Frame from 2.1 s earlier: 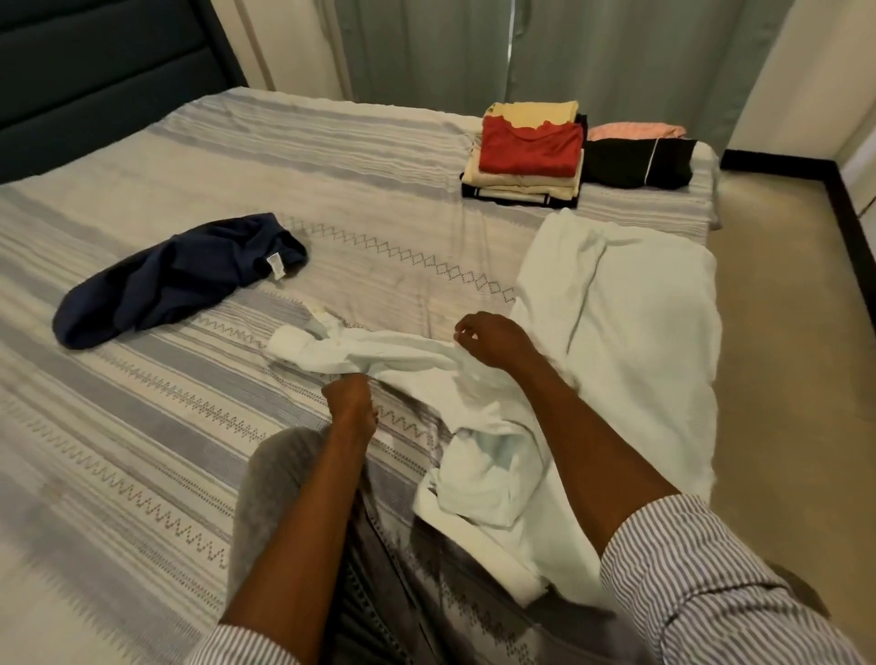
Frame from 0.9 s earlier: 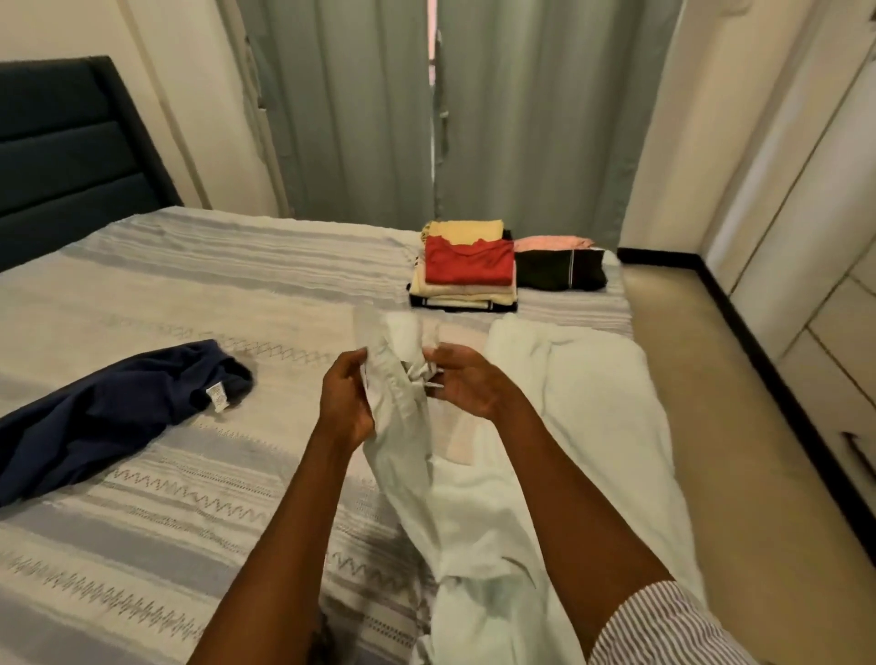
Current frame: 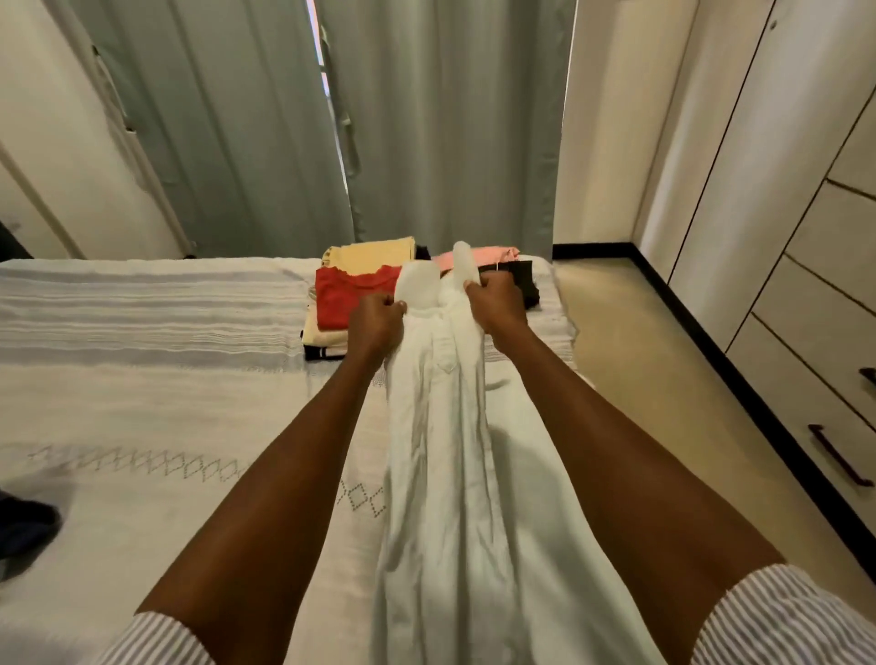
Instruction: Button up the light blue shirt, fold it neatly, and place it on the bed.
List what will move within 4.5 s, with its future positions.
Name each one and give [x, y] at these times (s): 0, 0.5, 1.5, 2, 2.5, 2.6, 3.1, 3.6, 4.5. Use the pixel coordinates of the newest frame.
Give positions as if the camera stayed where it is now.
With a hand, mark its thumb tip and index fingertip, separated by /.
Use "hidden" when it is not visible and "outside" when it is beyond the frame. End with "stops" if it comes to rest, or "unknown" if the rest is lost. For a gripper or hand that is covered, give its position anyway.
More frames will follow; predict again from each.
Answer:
light blue button-up shirt: [486, 548] [483, 503] [495, 614] [496, 647] outside outside outside outside outside
left hand: [403, 302]/[405, 315] [420, 368]/[413, 378] [388, 589]/[382, 603] [358, 621]/[339, 646] outside outside outside outside outside
right hand: [468, 280]/[464, 292] [469, 371]/[469, 369] [463, 559]/[486, 544] [470, 576]/[483, 558] [515, 619]/[510, 581] [519, 629]/[515, 584] outside outside outside

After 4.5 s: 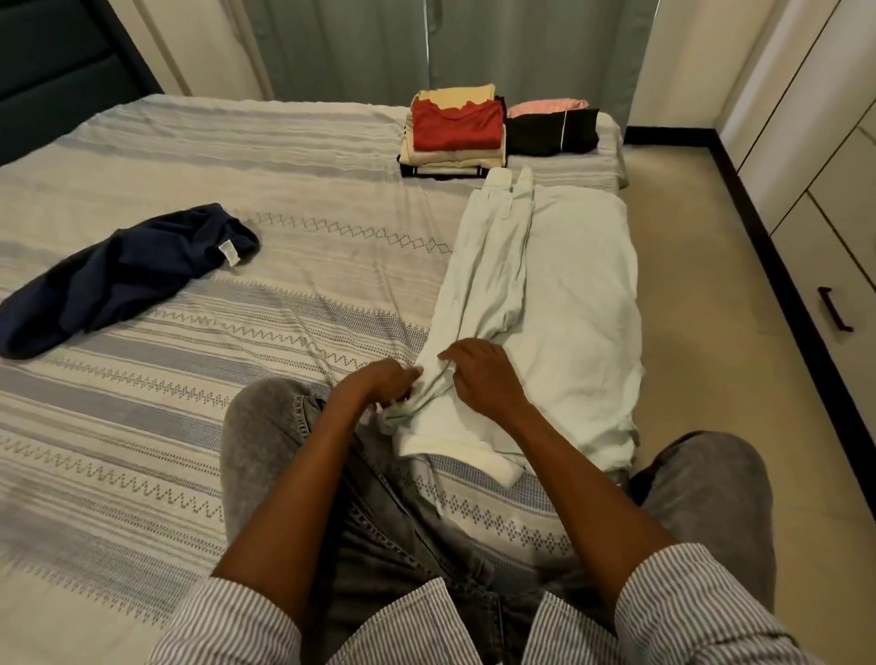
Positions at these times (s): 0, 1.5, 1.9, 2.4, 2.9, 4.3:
light blue button-up shirt: [537, 322] [528, 312] [523, 310] [510, 313] [525, 318] [524, 337]
left hand: [418, 373]/[402, 398] [453, 352]/[434, 351] [455, 360]/[423, 347] [569, 382]/[565, 349] [635, 371]/[636, 351] [530, 274]/[539, 277]
right hand: [462, 373]/[446, 360] [499, 342]/[509, 326] [496, 348]/[511, 328] [580, 382]/[609, 369] [622, 430]/[607, 448] [510, 387]/[492, 404]

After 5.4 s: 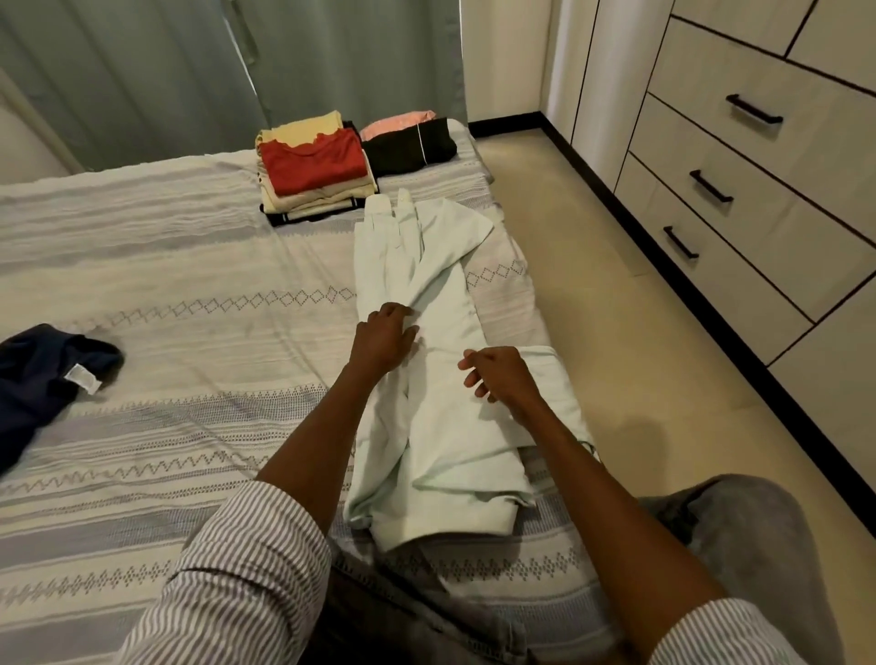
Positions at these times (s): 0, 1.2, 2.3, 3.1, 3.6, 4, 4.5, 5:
light blue button-up shirt: [431, 370] [420, 293] [425, 349] [475, 355] [451, 296] [428, 299] [419, 305] [419, 318]
left hand: [414, 329]/[408, 314] [389, 238]/[383, 230] [578, 377]/[563, 352] [517, 283]/[533, 253] [422, 172]/[432, 183] [404, 220]/[403, 220] [392, 227]/[372, 235] [396, 252]/[387, 258]
right hand: [470, 353]/[462, 370] [420, 223]/[413, 212] unknown

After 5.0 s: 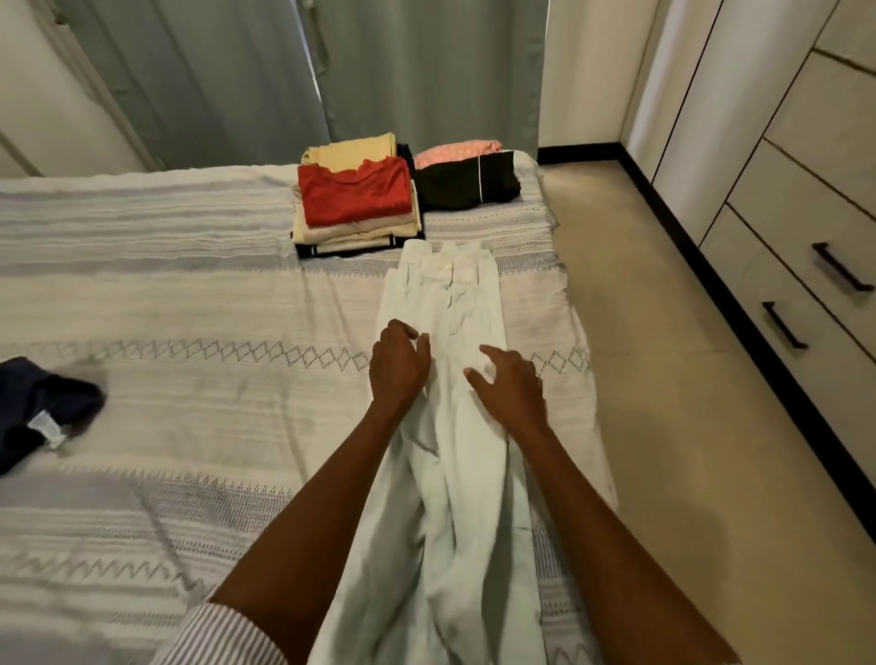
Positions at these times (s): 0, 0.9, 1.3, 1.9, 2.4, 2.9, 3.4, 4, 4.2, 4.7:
light blue button-up shirt: [445, 432] [439, 538] [436, 532] [431, 527] [427, 537] [420, 610] [433, 608] outside outside [466, 493]
left hand: [427, 336]/[414, 340] [386, 500]/[379, 525] [355, 498]/[366, 522] [354, 514]/[335, 499] outside/[364, 589] outside outside outside outside [354, 360]/[368, 353]
right hand: [468, 371]/[482, 350] [529, 606]/[499, 567] [513, 609]/[482, 587] [487, 625]/[471, 617] outside outside outside outside outside [518, 371]/[507, 349]

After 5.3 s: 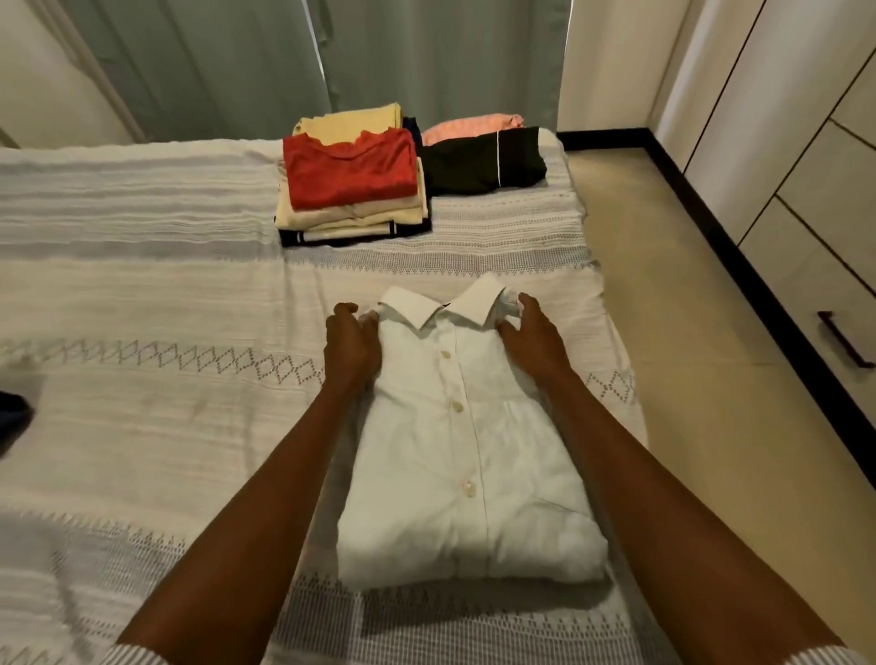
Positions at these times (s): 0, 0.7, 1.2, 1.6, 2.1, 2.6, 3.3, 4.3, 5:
light blue button-up shirt: [463, 439] [462, 454] [457, 472] [460, 443] [460, 438] [466, 467] outside [494, 545] [482, 583]
left hand: [370, 314]/[357, 311] [432, 552]/[406, 486] [444, 449]/[415, 397] [421, 391]/[385, 355] [390, 443]/[360, 413] [393, 606]/[397, 542] unknown
right hand: [500, 321]/[519, 296] [507, 551]/[523, 486] [463, 463]/[471, 407] [488, 383]/[518, 347] [505, 437]/[540, 394] [568, 600]/[545, 530] unknown

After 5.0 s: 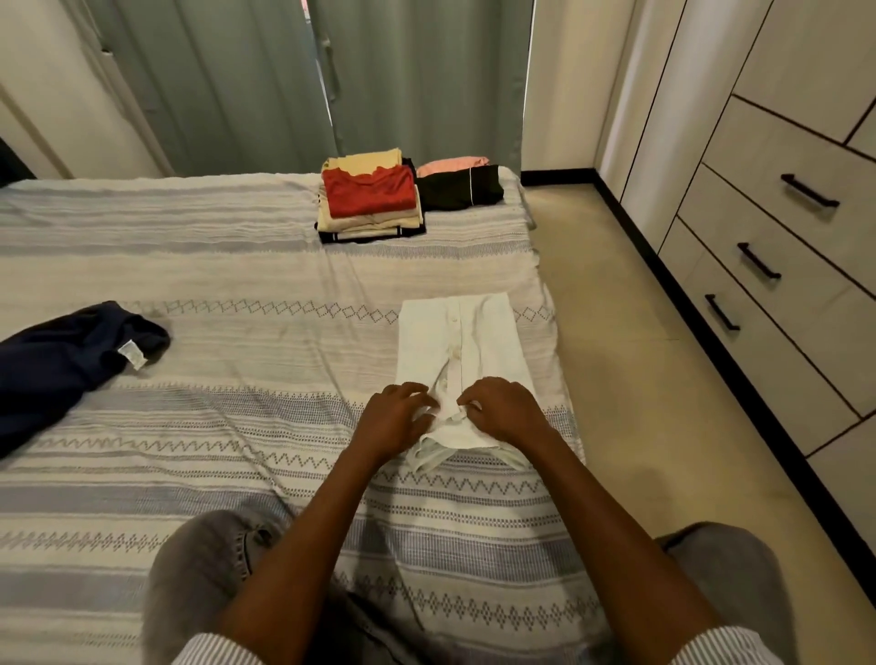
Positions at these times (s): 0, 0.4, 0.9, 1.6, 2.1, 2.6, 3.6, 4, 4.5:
light blue button-up shirt: [460, 373] [459, 381] [457, 379] [467, 385] [465, 398] [465, 365] [460, 407] [465, 431] [467, 435]
left hand: [432, 417]/[434, 405] [444, 429]/[448, 421] [402, 382]/[422, 386] [445, 326]/[438, 306] [431, 307]/[426, 295] [417, 306]/[416, 292] [442, 378]/[437, 353] [444, 410]/[438, 394] [446, 403]/[438, 382]
right hand: [466, 405]/[457, 398] [482, 369]/[474, 370] [485, 373]/[476, 377] [481, 316]/[496, 298] [484, 313]/[486, 290] [498, 289]/[487, 282] [462, 381]/[470, 355] [476, 410]/[483, 385] [476, 401]/[482, 391]

